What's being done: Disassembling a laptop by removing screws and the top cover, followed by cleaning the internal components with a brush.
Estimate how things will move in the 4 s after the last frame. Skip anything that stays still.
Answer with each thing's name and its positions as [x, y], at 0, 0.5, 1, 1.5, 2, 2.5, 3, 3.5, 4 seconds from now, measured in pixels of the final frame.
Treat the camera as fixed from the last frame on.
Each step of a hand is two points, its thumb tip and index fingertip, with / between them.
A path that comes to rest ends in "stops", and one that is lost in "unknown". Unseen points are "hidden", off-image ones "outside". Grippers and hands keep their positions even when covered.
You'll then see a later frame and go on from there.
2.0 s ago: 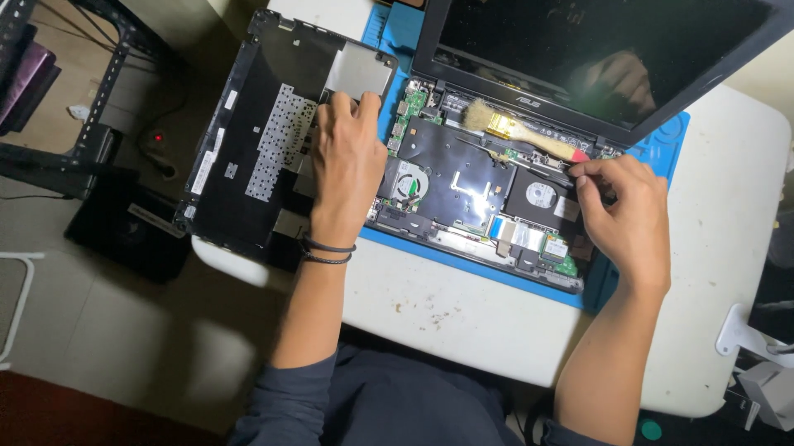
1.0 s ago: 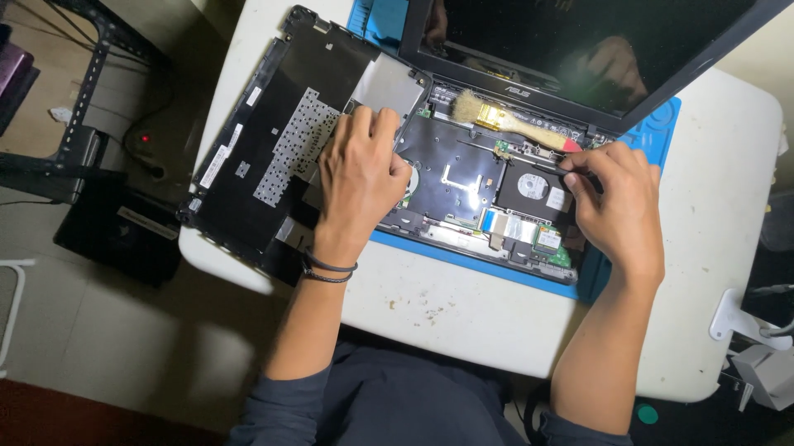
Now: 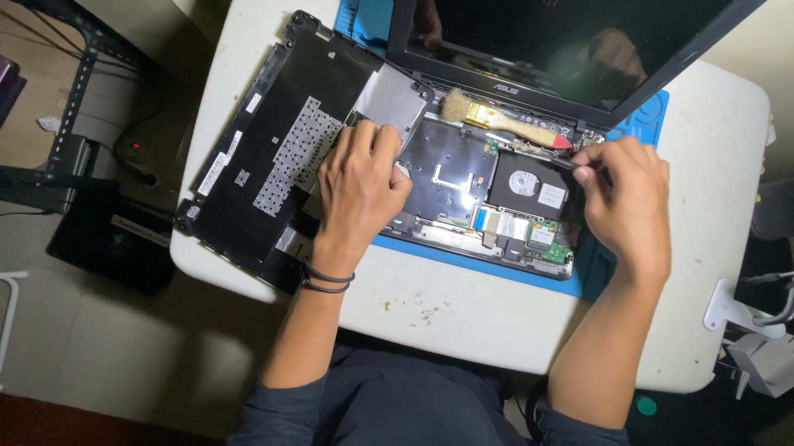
black laptop keyboard top cover: [300, 159] [335, 156] [316, 156] [321, 159] [384, 156] [441, 189] [454, 185] [459, 190] [461, 188]
long black screwdriver with taped shaft: [546, 157] [610, 181] [595, 194] [590, 177] [590, 177] [590, 177] [617, 195] [627, 196] [670, 207]
left hand: [372, 169]/[385, 160] [399, 184]/[402, 189] [390, 179]/[401, 174] [397, 188]/[408, 189] [457, 223]/[461, 201] [409, 129]/[411, 113] [456, 107]/[468, 106] [481, 112]/[483, 121] [481, 113]/[485, 119]
right hand: [585, 170]/[579, 167] [610, 213]/[600, 195] [604, 219]/[612, 219] [452, 112]/[444, 101] [530, 163]/[518, 152] [591, 205]/[579, 190] [591, 198]/[609, 180] [606, 201]/[613, 184] [650, 208]/[654, 185]

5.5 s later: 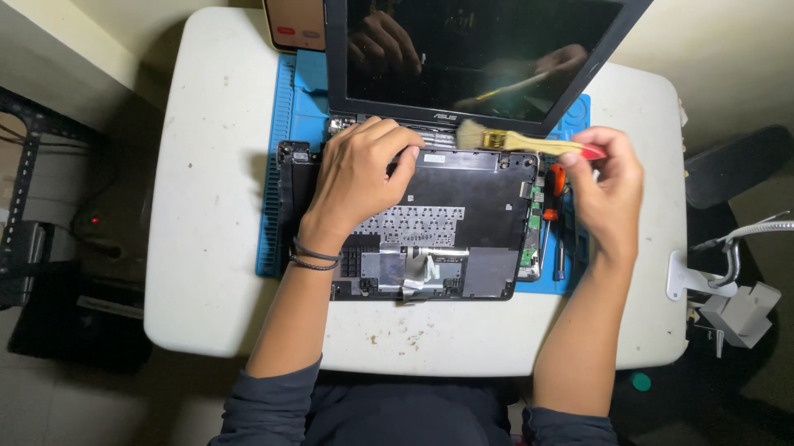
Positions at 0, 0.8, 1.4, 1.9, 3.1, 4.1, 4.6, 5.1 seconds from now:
black laptop keyboard top cover: [407, 223] [452, 228] [437, 217] [427, 212] [433, 208] stops
wooden paintbrush with red tip: [531, 144] [525, 165] [466, 137] [384, 122] [385, 215] [386, 214] [377, 267] [376, 278]
left hand: [410, 146]/[420, 150] [438, 142]/[442, 144] [339, 159]/[344, 132] [334, 153]/[328, 136] [330, 149]/[332, 140] [342, 139]/[336, 130] [345, 133]/[343, 130] [347, 135]/[343, 130]
right hand: [569, 148]/[582, 136] [571, 157]/[564, 150] [487, 124]/[500, 114] [392, 108]/[402, 100] [395, 235]/[401, 238] [385, 221]/[394, 208] [384, 290]/[381, 277] [378, 281]/[375, 277]

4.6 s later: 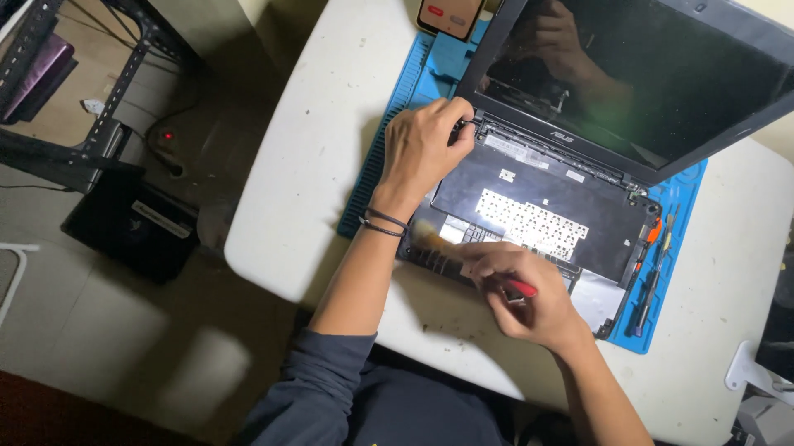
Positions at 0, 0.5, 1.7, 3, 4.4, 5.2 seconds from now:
wooden paintbrush with red tip: [471, 260] [466, 270] [466, 273] [528, 248] [575, 173] [741, 234]
left hand: [467, 123]/[466, 119] [467, 126]/[466, 120] [468, 125]/[465, 118] [470, 125]/[470, 124] [485, 190]/[483, 175] [510, 212]/[492, 166]
right hand: [475, 284]/[475, 271] [471, 273]/[469, 269] [468, 286]/[474, 279] [547, 251]/[545, 241] [592, 166]/[598, 164] [761, 236]/[761, 238]

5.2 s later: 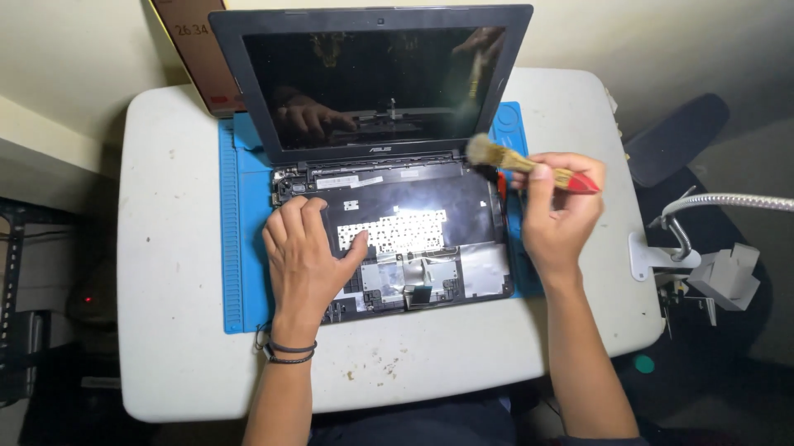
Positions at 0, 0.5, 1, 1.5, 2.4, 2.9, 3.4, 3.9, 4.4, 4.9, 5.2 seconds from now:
wooden paintbrush with red tip: [531, 167] [426, 204] [360, 231] [403, 208] [504, 171] [501, 172] [535, 181] [506, 199] [507, 186] [497, 202] [500, 192]
left hand: [363, 235]/[323, 206] [371, 246]/[323, 202] [375, 255]/[313, 190] [377, 257]/[314, 188] [389, 244]/[357, 198] [386, 239]/[350, 202] [446, 230]/[432, 181] [438, 218]/[418, 170] [439, 215]/[415, 168] stops
right hand: [543, 163]/[546, 163] [438, 199]/[444, 195] [358, 233]/[356, 228] [408, 202]/[411, 198] [511, 168]/[512, 168] [508, 165]/[510, 165] [544, 175]/[545, 177] [504, 194]/[509, 198] [511, 188]/[509, 190] [496, 206]/[497, 207] [498, 201]/[498, 200]

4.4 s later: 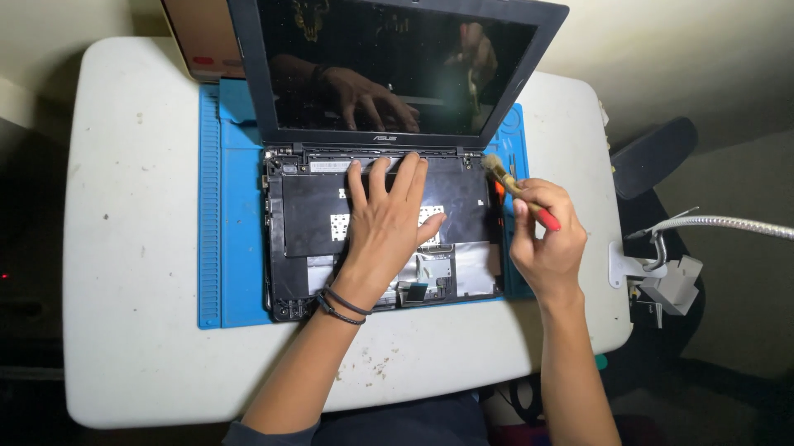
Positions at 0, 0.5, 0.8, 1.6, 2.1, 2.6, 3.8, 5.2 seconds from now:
wooden paintbrush with red tip: [521, 193] [509, 208] [514, 198] [516, 217] [518, 199] [527, 215] [542, 268] [525, 241]
right hand: [525, 195]/[523, 197] [508, 212]/[509, 214] [510, 207]/[511, 207] [516, 222]/[514, 224] [516, 204]/[515, 206] [527, 217]/[525, 219] [545, 258]/[543, 261] [523, 234]/[529, 234]

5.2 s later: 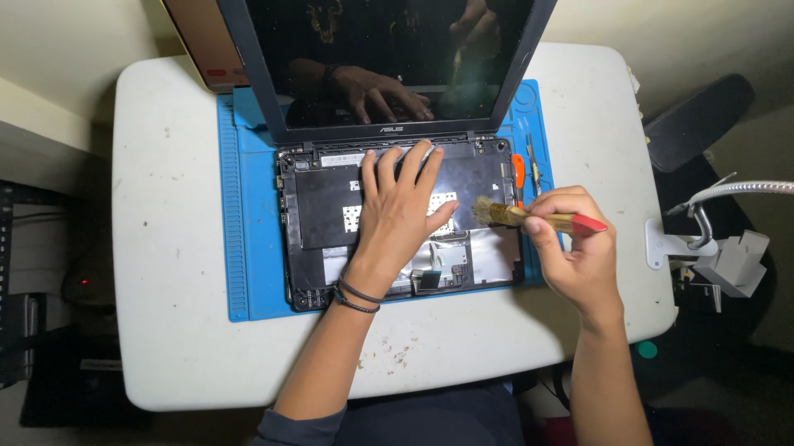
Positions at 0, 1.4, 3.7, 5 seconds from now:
wooden paintbrush with red tip: [537, 219] [531, 221] hidden [534, 171]
right hand: [534, 212]/[541, 212] [510, 217]/[512, 213] unknown

